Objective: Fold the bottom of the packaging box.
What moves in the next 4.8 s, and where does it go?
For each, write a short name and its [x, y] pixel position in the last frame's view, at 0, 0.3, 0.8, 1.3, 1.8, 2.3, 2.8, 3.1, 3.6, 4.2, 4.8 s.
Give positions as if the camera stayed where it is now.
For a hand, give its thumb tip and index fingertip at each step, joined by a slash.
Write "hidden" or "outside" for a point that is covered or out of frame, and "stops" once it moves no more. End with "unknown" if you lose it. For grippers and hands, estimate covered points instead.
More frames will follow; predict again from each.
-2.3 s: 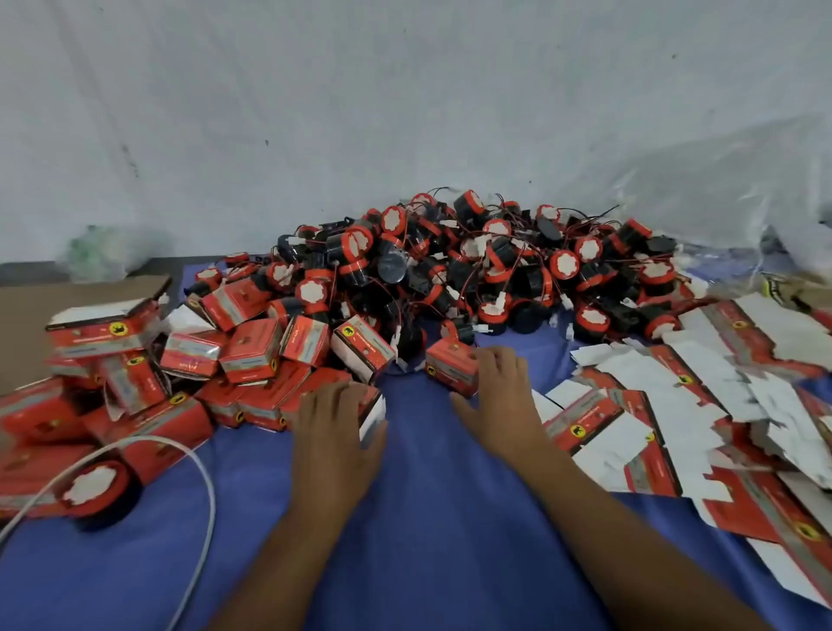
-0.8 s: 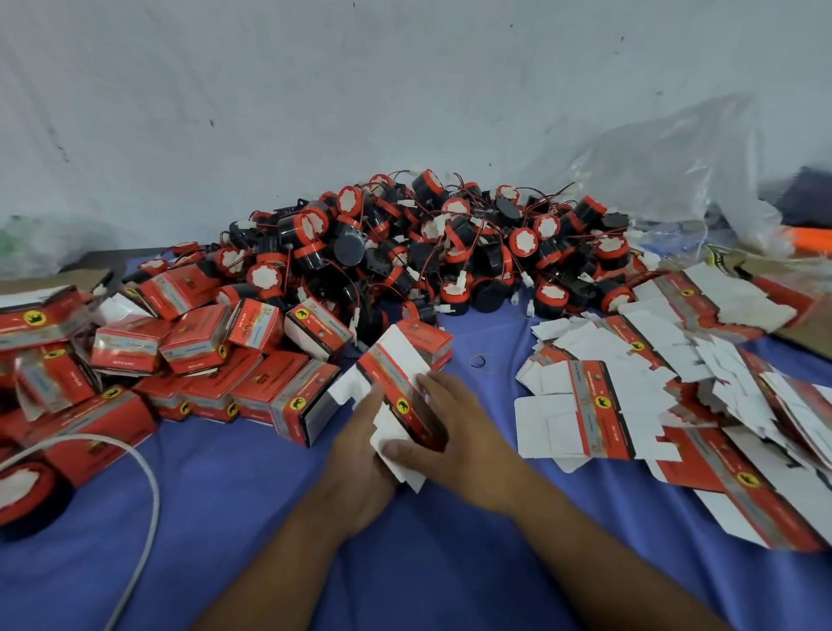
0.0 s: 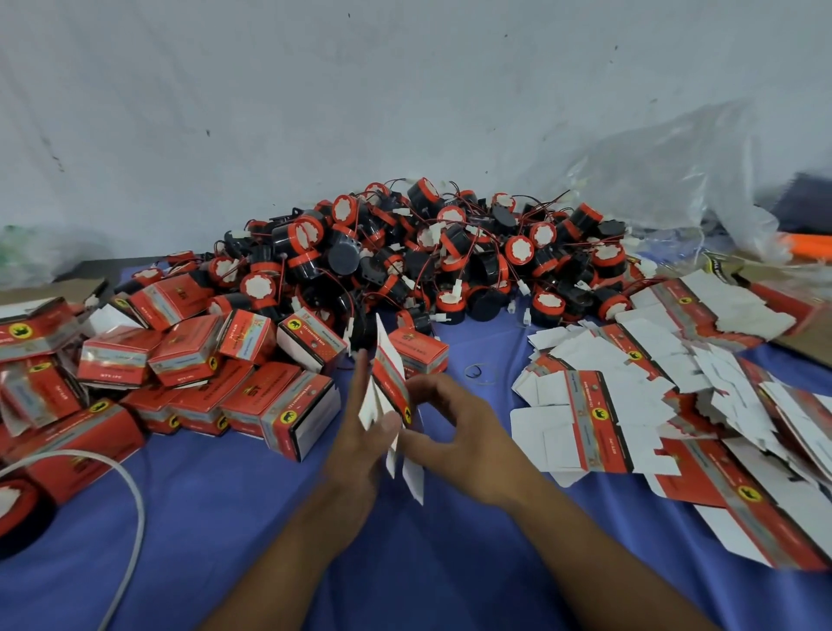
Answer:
red and white packaging box: [393, 397] [406, 402] [419, 429] [431, 418] [420, 395] [430, 415] [418, 426] [410, 427] [403, 431] [405, 424] [424, 414]
left hand: [404, 411]/[386, 362] [406, 424]/[365, 341] [416, 439]/[399, 390] [419, 420]/[407, 364] [426, 422]/[393, 359] [465, 477]/[398, 354] [433, 438]/[410, 382] [432, 442]/[393, 371] [421, 447]/[407, 392] [438, 446]/[396, 375] [453, 488]/[426, 381]
right hand: [394, 428]/[398, 390] [410, 421]/[416, 397] [407, 438]/[413, 384] [417, 392]/[412, 357] [430, 366]/[400, 360] [394, 395]/[407, 376] [451, 403]/[401, 376] [405, 381]/[389, 381] [414, 386]/[392, 384] [415, 389]/[392, 362] [412, 408]/[408, 355]

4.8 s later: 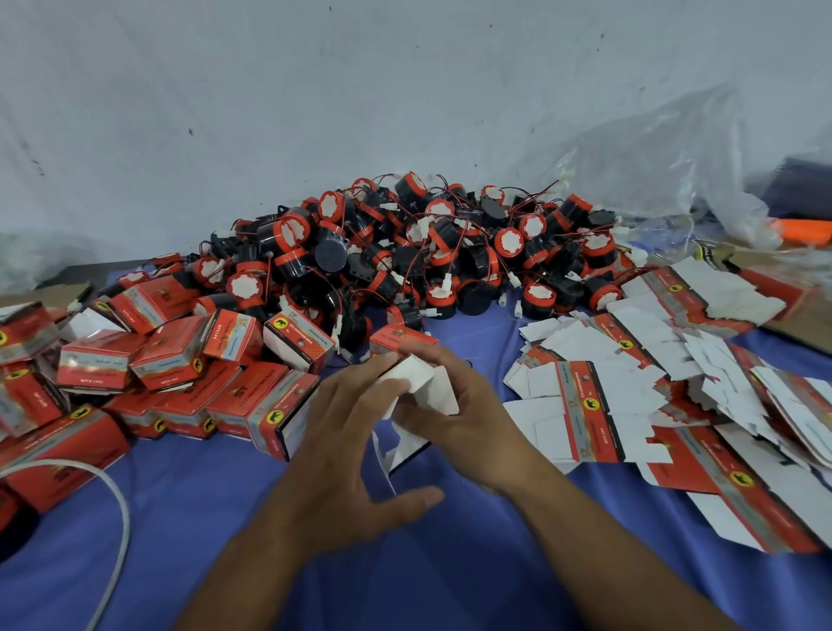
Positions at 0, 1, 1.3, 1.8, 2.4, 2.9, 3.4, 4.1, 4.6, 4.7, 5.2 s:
red and white packaging box: [411, 410] [388, 416] [404, 406] [393, 398] [393, 396] [382, 407] [388, 408] [389, 410] [406, 406] [408, 413] [403, 406]
left hand: [440, 483]/[411, 376] [436, 448]/[366, 341] [432, 446]/[380, 349] [401, 423]/[376, 358] [404, 428]/[389, 367] [407, 427]/[388, 377] [413, 433]/[364, 361] [409, 428]/[368, 368] [417, 439]/[376, 355] [406, 444]/[383, 362] [392, 438]/[359, 407]
right hand: [399, 404]/[394, 350] [365, 432]/[380, 355] [391, 402]/[393, 351] [406, 389]/[388, 358] [407, 395]/[398, 350] [394, 383]/[383, 359] [392, 398]/[386, 344] [397, 398]/[390, 346] [395, 425]/[391, 370] [402, 442]/[390, 385] [408, 425]/[425, 379]

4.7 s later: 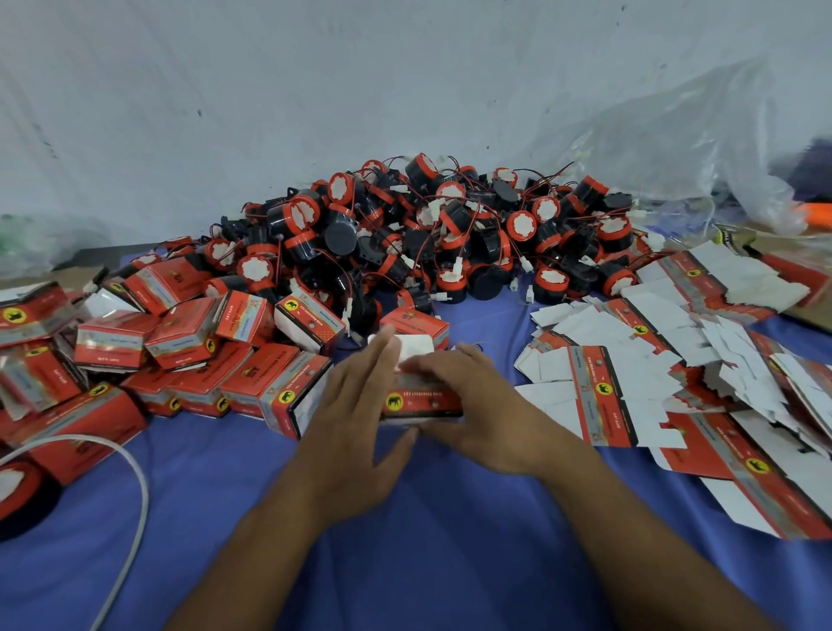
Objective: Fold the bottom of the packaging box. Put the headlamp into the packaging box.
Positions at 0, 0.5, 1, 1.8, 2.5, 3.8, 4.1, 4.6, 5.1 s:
red and white packaging box: [419, 394] [413, 388] [405, 401] [408, 401] [410, 404] [403, 404] [397, 419] stops
black and red headlamp: [451, 282] [451, 282] [451, 282] [457, 259] [484, 357] [413, 391] [411, 396] [407, 406] hidden
left hand: [417, 424]/[394, 343] [402, 419]/[370, 388] [397, 418]/[368, 387] [403, 423]/[376, 376] [403, 428]/[379, 377] [375, 386]/[389, 395] [382, 402]/[389, 408] [388, 401]/[385, 396] [378, 402]/[360, 372]
right hand: [412, 422]/[401, 366] [418, 406]/[436, 361] [429, 328]/[443, 345] [460, 254]/[447, 253] [453, 373]/[474, 331] [407, 399]/[401, 393] [364, 393]/[353, 341] [397, 365]/[395, 342] [378, 400]/[376, 410]

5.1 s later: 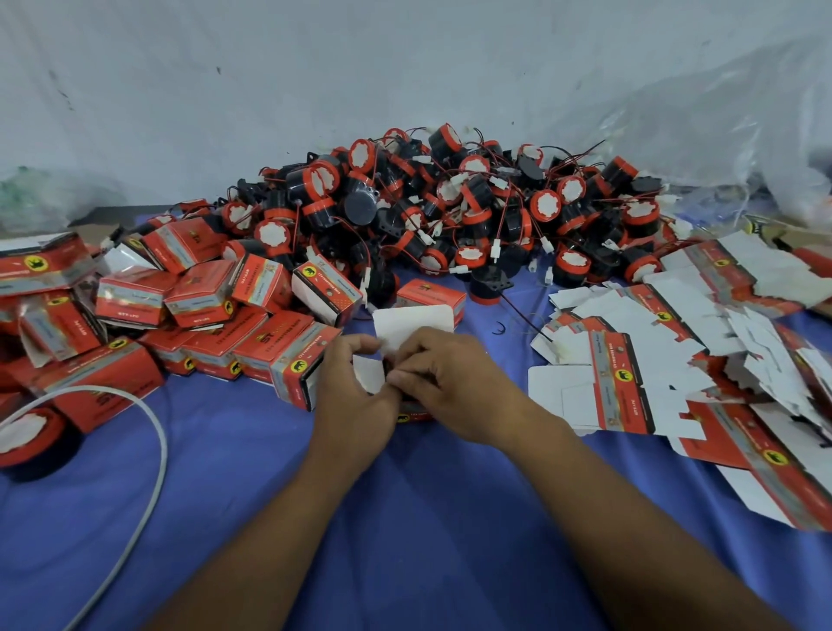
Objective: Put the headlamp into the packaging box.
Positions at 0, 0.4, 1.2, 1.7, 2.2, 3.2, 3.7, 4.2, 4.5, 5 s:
red and white packaging box: [413, 388] [417, 387] [423, 385] [440, 380] [433, 383] [425, 385] [424, 383] [429, 375] [430, 373] [353, 316]
closed red packaging box: [307, 364] [307, 364] [307, 364] [307, 364] [307, 364] [307, 364] [307, 364] [307, 364] [307, 364] [295, 383]
left hand: [394, 372]/[378, 341] [391, 370]/[395, 378] [396, 387]/[408, 351] [413, 385]/[417, 355] [410, 373]/[415, 363] [402, 372]/[411, 348] [404, 378]/[413, 352] [406, 399]/[412, 358] [411, 396]/[398, 334] [359, 339]/[324, 300]
right hand: [395, 370]/[393, 380] [423, 383]/[400, 387] [408, 374]/[413, 358] [447, 356]/[449, 330] [446, 356]/[447, 351] [437, 369]/[428, 349] [437, 376]/[416, 352] [435, 393]/[416, 347] [440, 377]/[429, 344] [459, 343]/[457, 314]

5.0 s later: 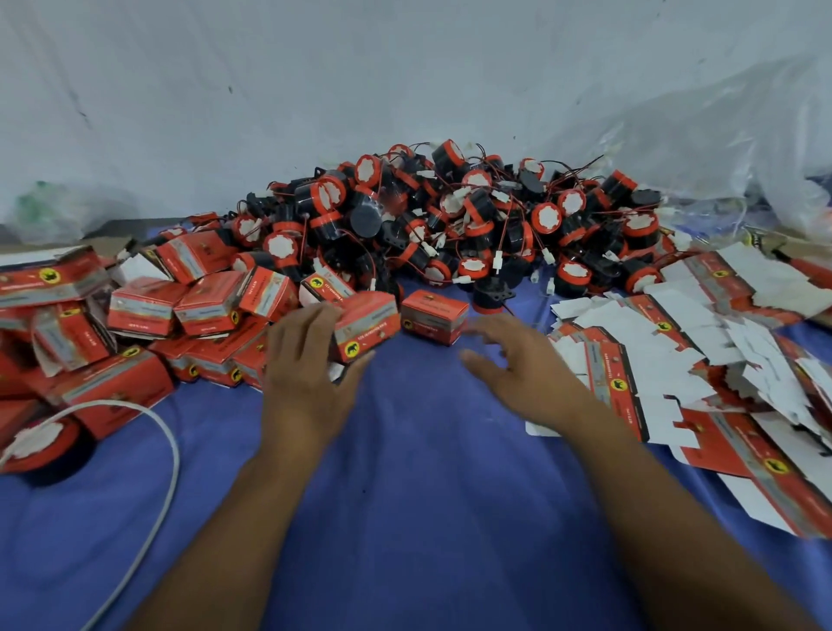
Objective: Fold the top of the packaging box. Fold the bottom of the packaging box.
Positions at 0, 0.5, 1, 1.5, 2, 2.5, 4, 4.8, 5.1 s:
red and white packaging box: [363, 325] [147, 344] [176, 395] stops
red and white packaging box: [614, 390] [609, 395] [606, 380] [487, 328] [375, 364] [377, 360] [385, 364] [418, 363] [419, 364]
closed red packaging box: [304, 392] [292, 409] [275, 402] [252, 393] stops
left hand: [365, 348]/[332, 310] [170, 328]/[154, 329] [347, 380]/[330, 384] [462, 424]/[450, 362] [403, 372]/[424, 361] [388, 355]/[400, 331] [383, 381]/[384, 319] [418, 373]/[392, 311] [410, 374]/[399, 318]
right hand: [463, 352]/[460, 324] [566, 428]/[557, 359] [563, 357]/[608, 335] [518, 292]/[532, 321] [388, 375]/[399, 371] [400, 366]/[403, 372] [406, 395]/[398, 348] [416, 332]/[409, 316] [440, 316]/[405, 331]

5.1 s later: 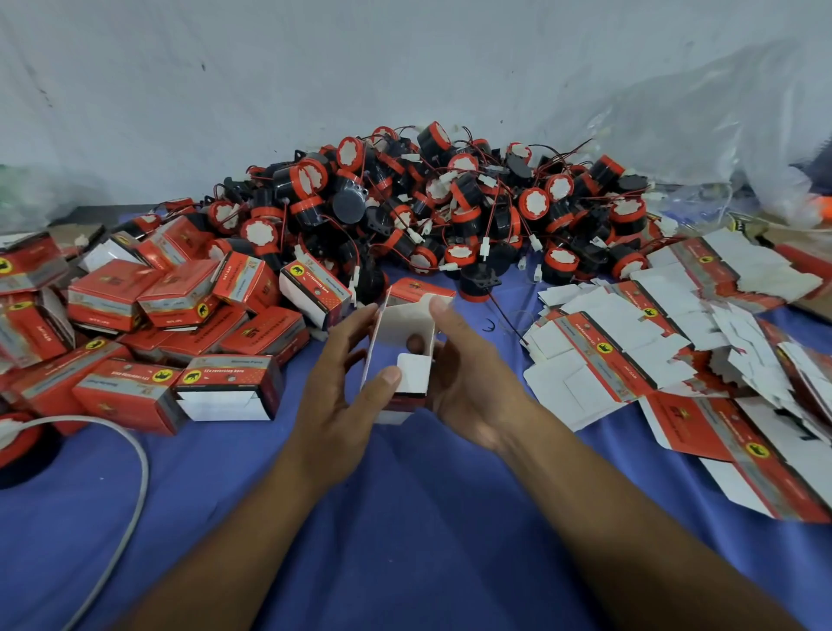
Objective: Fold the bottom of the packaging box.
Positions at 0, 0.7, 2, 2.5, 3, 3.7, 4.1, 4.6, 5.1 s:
red and white packaging box: [400, 354] [401, 350] [385, 358] [379, 347] [404, 359] [382, 352] [374, 346] [385, 358] [390, 372]
left hand: [393, 363]/[382, 306] [411, 371]/[376, 305] [422, 389]/[372, 305] [402, 372]/[337, 300] [431, 398]/[383, 313] [420, 374]/[363, 294] [370, 340]/[355, 290] [390, 369]/[372, 309] [418, 398]/[382, 321]
right hand: [424, 303]/[388, 320] [398, 339]/[393, 322] [391, 374]/[389, 295] [408, 310]/[379, 312] [401, 353]/[390, 313] [387, 344]/[379, 317] [401, 344]/[387, 328] [406, 319]/[385, 324] [374, 360]/[375, 324]

